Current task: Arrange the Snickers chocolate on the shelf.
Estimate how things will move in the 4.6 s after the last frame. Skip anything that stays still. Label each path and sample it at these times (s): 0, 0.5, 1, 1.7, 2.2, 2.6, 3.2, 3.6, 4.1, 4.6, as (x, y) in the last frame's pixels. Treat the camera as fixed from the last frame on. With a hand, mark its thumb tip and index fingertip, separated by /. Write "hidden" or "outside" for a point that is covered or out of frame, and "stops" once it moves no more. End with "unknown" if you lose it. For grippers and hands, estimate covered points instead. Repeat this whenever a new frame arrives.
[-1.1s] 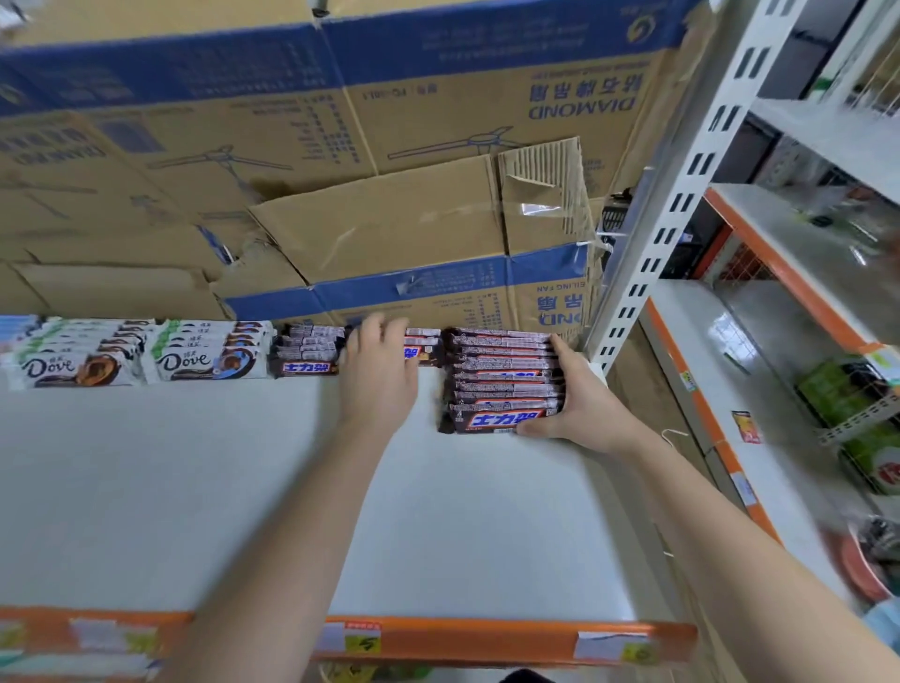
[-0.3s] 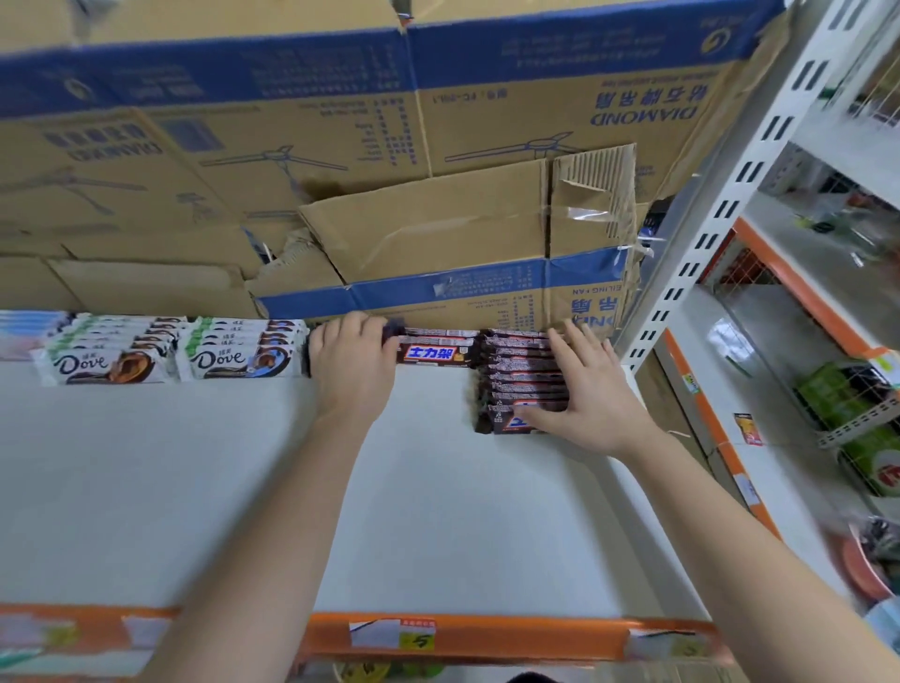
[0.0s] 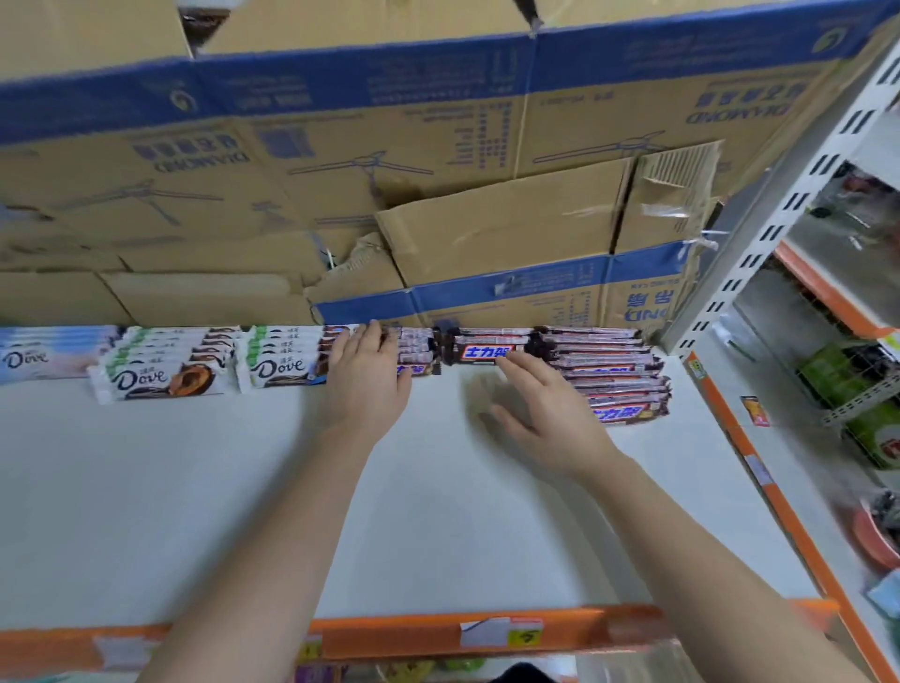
small stack of short Snickers bars: (401, 352) (413, 351) (412, 352) (405, 348) (419, 353) stops
left hand: (405, 360)/(387, 325) (406, 376)/(402, 338) (417, 364)/(404, 331) (261, 375)/(274, 354) (302, 386)/(322, 368) (382, 381)/(390, 337) (290, 367)/(289, 318) (245, 373)/(233, 317) (207, 386)/(198, 329) (201, 377)/(192, 324)
right hand: (494, 408)/(501, 361) (470, 431)/(475, 413) (472, 435)/(473, 412) (372, 388)/(358, 364) (442, 381)/(438, 351) (445, 370)/(439, 353) (319, 385)/(349, 331) (309, 376)/(321, 341) (294, 374)/(315, 340) (284, 377)/(316, 334)

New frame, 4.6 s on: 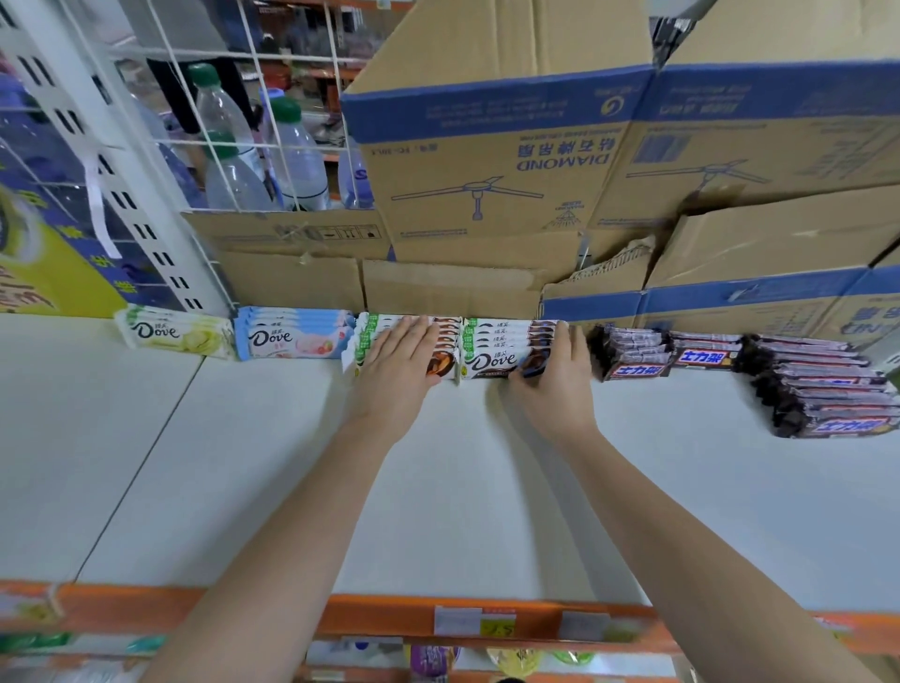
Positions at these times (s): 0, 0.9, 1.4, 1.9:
left hand: (438, 366)/(431, 314) (259, 341)/(245, 305) (284, 362)/(268, 328) (167, 336)/(115, 299)
right hand: (522, 370)/(548, 330) (362, 387)/(369, 347) (364, 386)/(375, 346) (269, 360)/(264, 335)

